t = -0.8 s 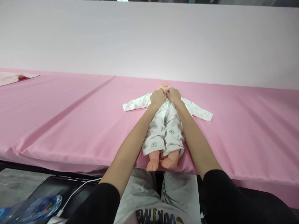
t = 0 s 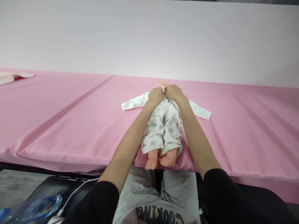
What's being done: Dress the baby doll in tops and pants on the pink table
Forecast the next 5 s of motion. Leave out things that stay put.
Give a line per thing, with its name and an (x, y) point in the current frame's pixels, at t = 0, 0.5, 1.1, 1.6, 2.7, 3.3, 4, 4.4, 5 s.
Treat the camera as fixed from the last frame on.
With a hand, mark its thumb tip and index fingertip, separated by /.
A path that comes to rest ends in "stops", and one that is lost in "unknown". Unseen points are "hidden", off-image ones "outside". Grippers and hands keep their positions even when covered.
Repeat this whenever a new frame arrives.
left hand: (162, 93)/(162, 93) (166, 95)/(165, 95) (166, 94)/(167, 95) (165, 96)/(166, 96) (166, 97)/(167, 94) (165, 107)/(161, 104) (164, 106)/(164, 104) (167, 104)/(169, 99) (166, 103)/(166, 98)
right hand: (167, 92)/(164, 92) (169, 94)/(169, 91) (169, 93)/(170, 91) (171, 95)/(168, 96) (169, 97)/(167, 97) (169, 103)/(172, 101) (171, 104)/(171, 102) (166, 103)/(167, 97) (165, 103)/(164, 97)

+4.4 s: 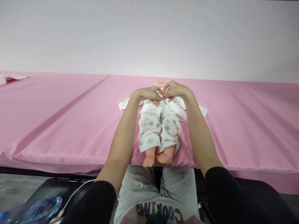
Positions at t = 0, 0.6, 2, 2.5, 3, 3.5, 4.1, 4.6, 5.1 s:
left hand: (164, 103)/(165, 97) (162, 101)/(163, 96) (161, 103)/(161, 99) (160, 104)/(161, 98) (160, 107)/(160, 103) (159, 111)/(159, 105) (150, 103)/(150, 105) (151, 106)/(144, 115) (155, 108)/(143, 119)
right hand: (163, 102)/(163, 95) (162, 102)/(161, 96) (163, 104)/(159, 98) (162, 104)/(161, 97) (160, 105)/(162, 100) (162, 108)/(162, 106) (164, 111)/(161, 112) (160, 116)/(161, 120) (165, 113)/(171, 124)

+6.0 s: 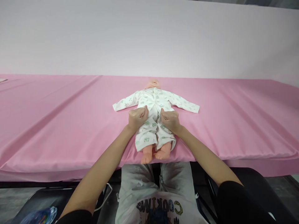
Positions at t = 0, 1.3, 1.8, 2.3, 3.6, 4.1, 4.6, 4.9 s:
left hand: (146, 107)/(140, 119) (153, 87)/(152, 87) (154, 88)/(154, 89) (154, 89)/(155, 90) (154, 88)/(153, 90) (153, 88)/(153, 90) (152, 91)/(155, 90) (152, 93)/(155, 91)
right hand: (162, 111)/(168, 122) (158, 88)/(155, 88) (157, 90)/(154, 86) (158, 90)/(155, 85) (157, 89)/(155, 88) (156, 89)/(154, 85) (157, 90)/(156, 87) (157, 90)/(156, 89)

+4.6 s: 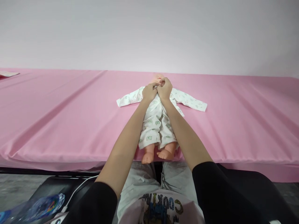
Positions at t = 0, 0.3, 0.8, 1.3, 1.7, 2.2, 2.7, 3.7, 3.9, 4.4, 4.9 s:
left hand: (157, 86)/(160, 86) (156, 89)/(159, 87) (160, 90)/(160, 91) (161, 91)/(161, 92) (159, 90)/(159, 92) (160, 91)/(160, 91) (159, 92)/(161, 92) (160, 100)/(158, 101) (160, 99)/(158, 101) (160, 99)/(160, 100) (160, 97)/(160, 98)
right hand: (162, 86)/(160, 82) (162, 86)/(161, 85) (163, 89)/(160, 90) (164, 92)/(162, 90) (163, 92)/(161, 90) (164, 93)/(164, 92) (164, 94)/(163, 93) (163, 103)/(161, 102) (162, 103)/(162, 103) stops

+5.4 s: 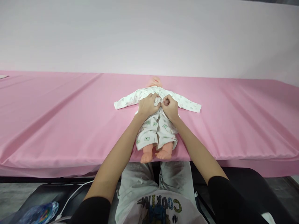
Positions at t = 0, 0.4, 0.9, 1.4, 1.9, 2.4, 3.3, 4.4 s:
white patterned baby pants: (157, 126) (157, 126) (157, 126) (157, 126) (157, 126) (156, 123) (155, 126) (156, 137)
left hand: (160, 102)/(158, 97) (149, 96)/(151, 92) (155, 96)/(153, 93) unknown
right hand: (164, 104)/(164, 103) (173, 99)/(169, 92) (189, 99)/(188, 94) (161, 102)/(160, 98) (161, 104)/(162, 94) (160, 96)/(162, 91) (158, 105)/(160, 104) (167, 134)/(160, 126)

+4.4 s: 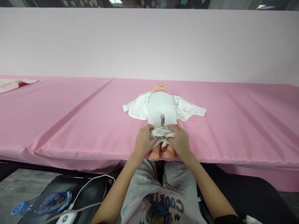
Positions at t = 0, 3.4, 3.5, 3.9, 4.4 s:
white patterned baby pants: (162, 135) (192, 200) (187, 189) (170, 173) (190, 179)
baby doll: (162, 115) (163, 108) stops
left hand: (159, 134)/(155, 129) outside/(129, 215) (146, 178)/(144, 182) (189, 190)/(195, 171) (186, 184)/(195, 175)

